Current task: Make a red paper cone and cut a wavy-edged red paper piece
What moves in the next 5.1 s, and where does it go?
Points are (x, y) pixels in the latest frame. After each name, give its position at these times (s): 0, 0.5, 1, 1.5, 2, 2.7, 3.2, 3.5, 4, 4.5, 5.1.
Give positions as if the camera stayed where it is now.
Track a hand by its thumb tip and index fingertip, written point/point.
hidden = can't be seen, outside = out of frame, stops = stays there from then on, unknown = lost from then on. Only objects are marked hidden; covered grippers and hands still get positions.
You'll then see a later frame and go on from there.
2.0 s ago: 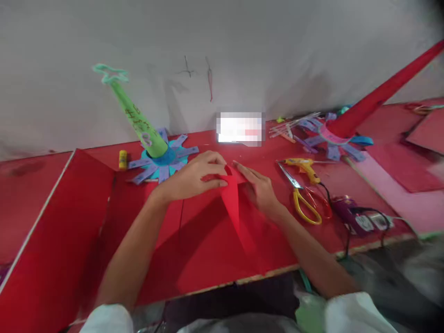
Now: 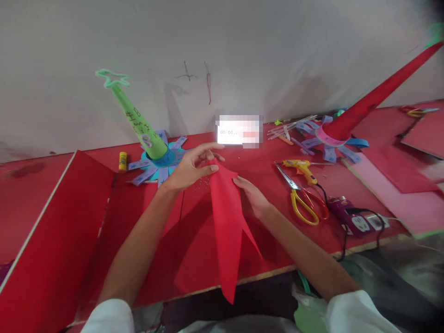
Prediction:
red paper sheet for a cone: (228, 224) (240, 228) (248, 233) (254, 224) (254, 222) (235, 206) (222, 227) (229, 234) (244, 225) (252, 213) (251, 217)
left hand: (221, 167)/(222, 149) (225, 179)/(230, 159) (228, 185)/(233, 169) (229, 169)/(230, 156) (229, 182)/(234, 163) (208, 156)/(215, 138) (222, 174)/(233, 164) (222, 178)/(232, 166) (229, 174)/(234, 160) (227, 173)/(231, 150) (225, 187)/(233, 166)
right hand: (230, 179)/(221, 180) (230, 175)/(228, 177) (221, 193)/(220, 199) (230, 176)/(241, 186) (237, 177)/(244, 186) (219, 153)/(217, 156) (225, 174)/(215, 175) (225, 177)/(214, 182) (224, 178)/(224, 188) (231, 170)/(242, 181) (233, 173)/(230, 176)

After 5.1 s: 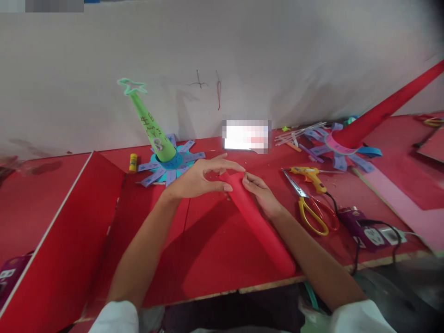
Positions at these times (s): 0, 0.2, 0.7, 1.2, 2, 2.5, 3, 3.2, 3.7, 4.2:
red paper sheet for a cone: (259, 223) (262, 223) (250, 236) (242, 250) (250, 214) (251, 217) (237, 162) (239, 161) (242, 168) (235, 178)
left hand: (234, 192)/(242, 172) (234, 190)/(242, 172) (232, 197)/(241, 183) (238, 194)/(246, 184) (219, 180)/(230, 163) (222, 177)/(230, 161) (184, 143)/(178, 133) (187, 144)/(180, 135) (192, 150)/(187, 141) (192, 164)/(184, 157)
right hand: (242, 178)/(238, 181) (243, 178)/(237, 180) (234, 186)/(224, 190) (222, 207)/(227, 217) (229, 190)/(225, 187) (232, 188)/(226, 188) unknown

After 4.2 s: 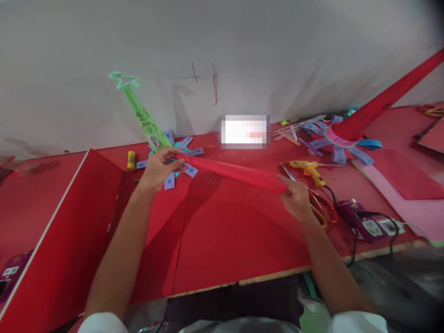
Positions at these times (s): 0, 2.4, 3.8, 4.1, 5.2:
red paper sheet for a cone: (232, 173) (227, 191) (225, 229) (227, 226) (233, 229)
left hand: (189, 160)/(181, 153) (200, 160)/(202, 159) (201, 179)/(206, 169) (205, 172)/(205, 162) (206, 178)/(196, 184)
right hand: (269, 186)/(265, 188) (232, 198)/(222, 194) (209, 184)/(215, 190) (210, 182)/(222, 189) (214, 178)/(225, 188)

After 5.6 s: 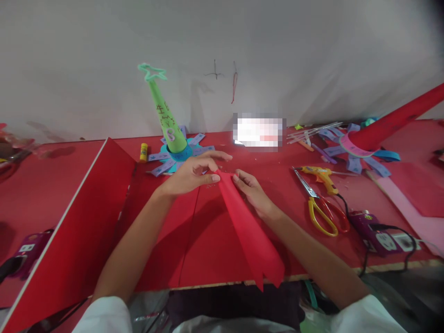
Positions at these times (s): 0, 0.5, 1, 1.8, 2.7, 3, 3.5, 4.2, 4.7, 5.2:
red paper sheet for a cone: (248, 225) (244, 200) (259, 200) (251, 218) (243, 217) (240, 213) (245, 201) (245, 209) (242, 205) (244, 204)
left hand: (223, 178)/(217, 182) (218, 162)/(208, 169) (217, 159)/(208, 166) (214, 174)/(218, 177) (222, 168)/(211, 173) (209, 162)/(206, 170) (208, 158)/(203, 161) (228, 169)/(228, 167) (230, 165)/(228, 165) (227, 160)/(219, 164)
right hand: (230, 176)/(239, 187) (248, 170)/(238, 165) (219, 197)/(214, 165) (217, 187)/(220, 186) (215, 170)/(214, 185) (209, 168)/(211, 183) (212, 166)/(220, 181) (221, 157)/(217, 183) (219, 158)/(219, 183) (212, 171)/(215, 178)

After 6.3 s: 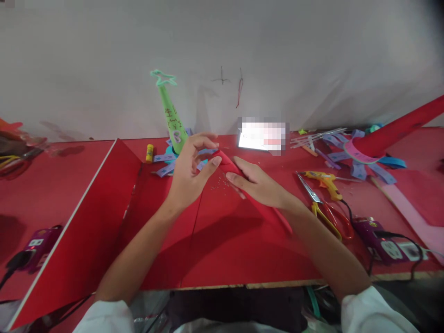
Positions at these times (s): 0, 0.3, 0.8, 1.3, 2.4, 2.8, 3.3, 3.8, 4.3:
red paper sheet for a cone: (254, 196) (255, 197) (255, 199) (253, 197) (253, 198) (247, 186) (249, 192) (247, 195) (245, 197)
left hand: (223, 159)/(216, 151) (221, 161)/(220, 161) (222, 165)/(221, 164) (224, 165)/(217, 167) (223, 170)/(210, 167) (236, 166)/(230, 160) (236, 166)/(236, 160) (230, 162)/(226, 163) (234, 165)/(241, 160)
right hand: (224, 172)/(230, 178) (222, 175)/(233, 180) (225, 177)/(228, 185) (223, 171)/(230, 184) (230, 164)/(238, 169) (233, 160)/(244, 168) (230, 158)/(233, 164) (230, 163)/(224, 166) (227, 169)/(216, 173)

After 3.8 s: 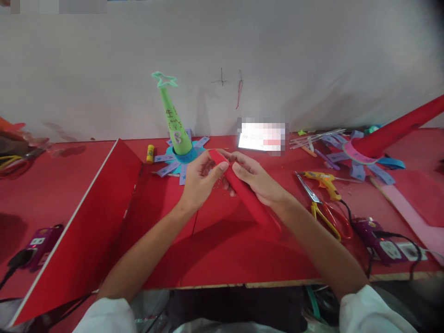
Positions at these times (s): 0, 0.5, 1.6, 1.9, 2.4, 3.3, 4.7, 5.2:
red paper sheet for a cone: (246, 194) (244, 196) (244, 190) (238, 186) (234, 185) (224, 177) (227, 184) (228, 187)
left hand: (229, 161)/(226, 163) (233, 164)/(240, 160) (242, 141)/(239, 160) (234, 137)/(232, 155) (227, 129)/(225, 148) (209, 127)/(207, 143) (219, 127)/(224, 141) (226, 131)/(233, 145)
right hand: (229, 162)/(223, 165) (226, 168)/(216, 172) (239, 207)/(236, 196) (235, 203)/(236, 188) (235, 207)/(232, 193) (241, 200)/(238, 189) (231, 210)/(233, 201) (226, 217)/(231, 209)

